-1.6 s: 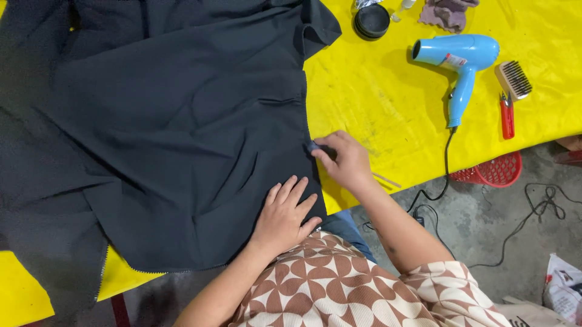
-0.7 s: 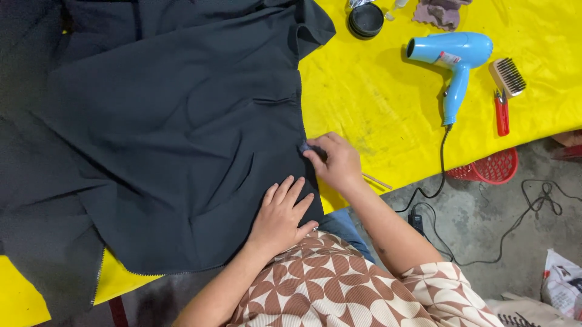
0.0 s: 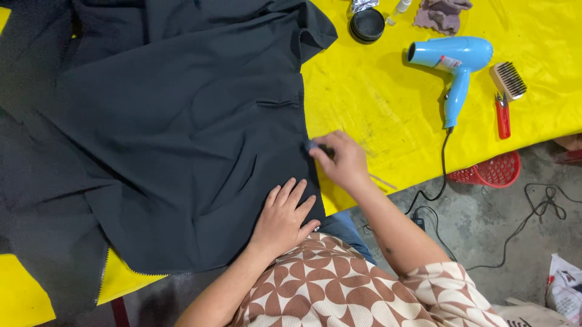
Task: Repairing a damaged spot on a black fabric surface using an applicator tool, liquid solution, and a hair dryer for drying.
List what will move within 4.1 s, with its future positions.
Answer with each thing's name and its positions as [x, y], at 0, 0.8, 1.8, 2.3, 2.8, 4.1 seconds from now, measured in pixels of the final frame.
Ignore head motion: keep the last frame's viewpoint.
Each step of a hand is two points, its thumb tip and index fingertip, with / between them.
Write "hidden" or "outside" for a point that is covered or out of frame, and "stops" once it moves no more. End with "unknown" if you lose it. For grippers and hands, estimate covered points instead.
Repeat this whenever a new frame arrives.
cloth-tipped applicator stick: [326, 150] [317, 155] [318, 164] [318, 161] [317, 162] [325, 152]
left hand: [320, 222]/[313, 198] [320, 221]/[313, 197] [315, 197]/[309, 186] [309, 187]/[300, 164] stops
right hand: [311, 152]/[314, 142] [303, 155]/[306, 147] [308, 163]/[308, 154] [306, 160]/[307, 150] [306, 160]/[307, 152] [310, 153]/[312, 142]

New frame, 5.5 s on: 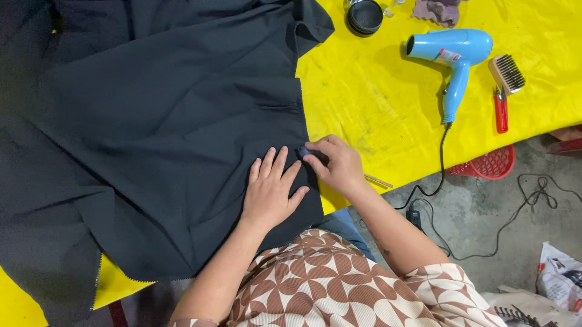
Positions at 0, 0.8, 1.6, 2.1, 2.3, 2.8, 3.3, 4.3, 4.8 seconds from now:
cloth-tipped applicator stick: [318, 156] [323, 151] [314, 134] [319, 141] [318, 141] [323, 139] [318, 141] [318, 137] [318, 132]
left hand: [307, 188]/[298, 163] [297, 145]/[294, 117] [304, 156]/[291, 113] [303, 148]/[290, 106] [306, 148]/[290, 97] [307, 151]/[294, 99] [305, 150]/[293, 99] stops
right hand: [305, 156]/[307, 146] [309, 151]/[311, 141] [300, 134]/[302, 125] [305, 142]/[308, 132] [305, 142]/[308, 133] [306, 139]/[309, 129] [303, 143]/[305, 133] [302, 139]/[307, 128] [304, 132]/[307, 122]

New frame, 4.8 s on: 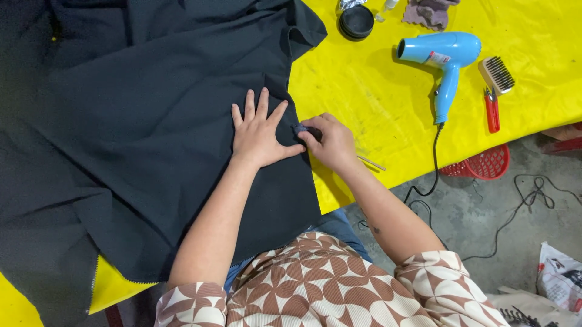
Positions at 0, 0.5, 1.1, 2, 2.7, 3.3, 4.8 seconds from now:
cloth-tipped applicator stick: [313, 134] [310, 133] [311, 115] [307, 115] [308, 102] [307, 108] [308, 125]
left hand: [302, 148]/[285, 102] [301, 149]/[285, 102] [302, 148]/[286, 102] [301, 139]/[284, 97] [307, 140]/[288, 89] stops
right hand: [299, 134]/[302, 124] [295, 134]/[298, 125] [297, 113]/[301, 105] [293, 116]/[297, 107] [293, 103]/[295, 93] [294, 112]/[294, 105] [299, 131]/[297, 124]

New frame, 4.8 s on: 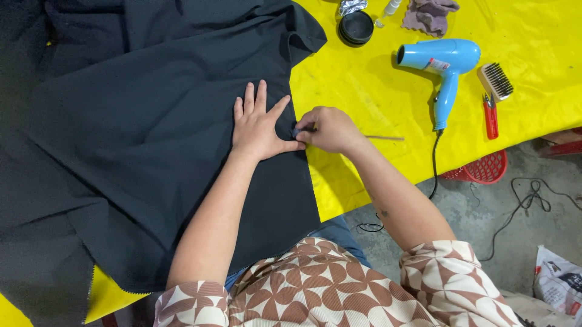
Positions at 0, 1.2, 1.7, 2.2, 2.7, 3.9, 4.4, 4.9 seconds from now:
cloth-tipped applicator stick: [306, 132] [308, 123] [311, 142] [311, 153] [317, 162] [318, 167] [319, 170] [321, 179]
left hand: [302, 146]/[289, 96] [283, 125]/[287, 100] [288, 121]/[288, 100] [288, 121]/[288, 99] [290, 123]/[289, 100] [295, 151]/[296, 136] [297, 151]/[297, 134] [292, 135]/[290, 116]
right hand: [297, 138]/[295, 130] [294, 128]/[294, 118] [298, 148]/[297, 140] [299, 157]/[298, 149] [304, 170]/[302, 160] [305, 171]/[306, 162] [304, 176]/[303, 165] [307, 189]/[306, 178]

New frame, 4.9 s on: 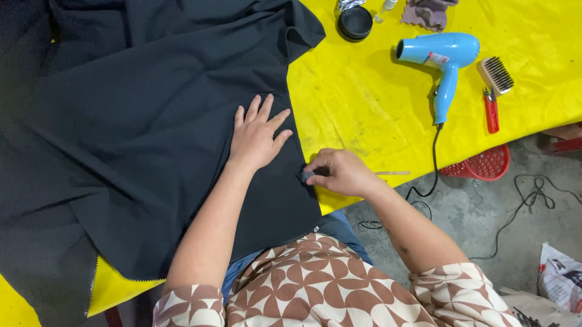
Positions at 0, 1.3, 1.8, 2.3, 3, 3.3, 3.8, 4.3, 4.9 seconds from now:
cloth-tipped applicator stick: [319, 173] [326, 176] [321, 170] [331, 184] [324, 174] [332, 177] [356, 139] [365, 134] [365, 134]
blue hair dryer: [447, 59] [447, 59] [447, 59] [447, 59] [447, 59] [447, 59] [447, 59] [447, 59] [454, 72]
left hand: [290, 129]/[289, 111] [284, 120]/[281, 101] [294, 140]/[293, 127] [298, 159]/[295, 142] [302, 165]/[294, 142] stops
right hand: [306, 182]/[305, 172] [307, 185]/[307, 173] [305, 175]/[305, 165] [316, 195]/[314, 184] [310, 181]/[309, 170] [314, 188]/[311, 176] [342, 143]/[343, 130] [448, 77]/[483, 65] [443, 89]/[441, 93]

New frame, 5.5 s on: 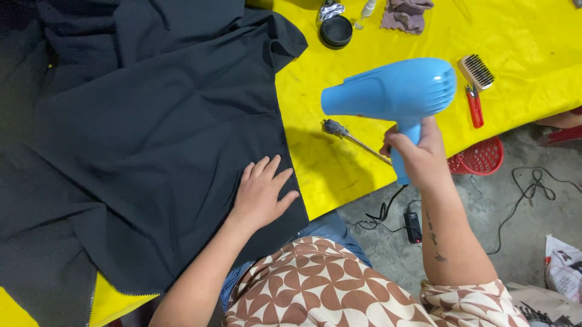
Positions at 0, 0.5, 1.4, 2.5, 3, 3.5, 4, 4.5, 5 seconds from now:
blue hair dryer: [402, 100] [352, 108] [342, 122] [338, 146] [340, 150] [339, 167] [337, 147] [331, 165] [326, 133]
left hand: [297, 193]/[290, 171] [293, 148]/[280, 120] [276, 158]/[266, 133] [275, 153]/[266, 131] [286, 186]/[282, 163] [277, 163]/[272, 140] [276, 163]/[271, 140] [282, 170]/[271, 140] [282, 169]/[270, 140]
right hand: [389, 138]/[399, 110] [350, 138]/[365, 111] [355, 145]/[363, 119] [345, 170]/[350, 131] [349, 174]/[350, 136] [348, 190]/[345, 155] [344, 169]/[349, 133] [340, 186]/[339, 147] [331, 161]/[340, 117]

